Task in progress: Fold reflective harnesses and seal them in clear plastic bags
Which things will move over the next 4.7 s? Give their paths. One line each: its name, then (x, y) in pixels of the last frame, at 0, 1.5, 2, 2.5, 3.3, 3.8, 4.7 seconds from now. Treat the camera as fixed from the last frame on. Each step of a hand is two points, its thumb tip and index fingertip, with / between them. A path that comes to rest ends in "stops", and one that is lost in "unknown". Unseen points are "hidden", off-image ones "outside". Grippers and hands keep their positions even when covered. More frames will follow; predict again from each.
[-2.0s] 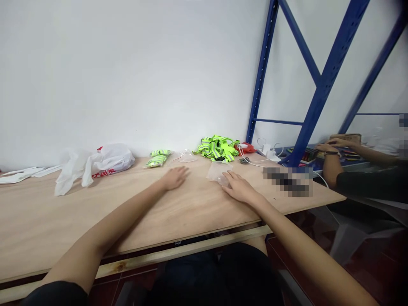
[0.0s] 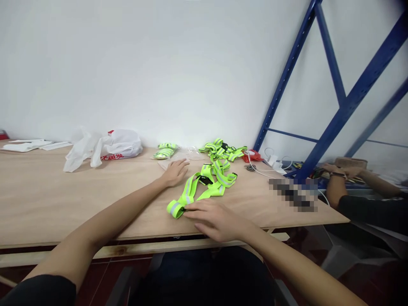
neon yellow reflective harness: (207, 181) (198, 174) (198, 186) (199, 185) (202, 186) (205, 182) (208, 173)
right hand: (197, 227)/(181, 219) (281, 179)/(282, 179) (278, 178)/(276, 176) (252, 182)/(251, 177) (232, 200)/(228, 196) (247, 191)/(244, 195) (268, 170)/(266, 171)

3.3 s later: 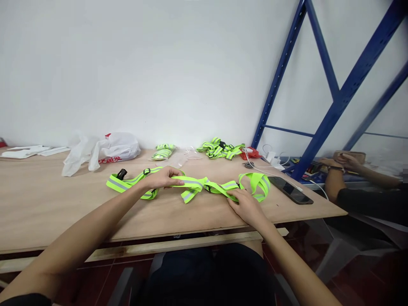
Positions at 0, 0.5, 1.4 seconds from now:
neon yellow reflective harness: (199, 184) (201, 181) (204, 172)
left hand: (186, 184)/(180, 185) (182, 175)/(177, 177) (163, 158)/(154, 160)
right hand: (229, 197)/(226, 194) (243, 188)/(241, 192) (263, 166)/(262, 167)

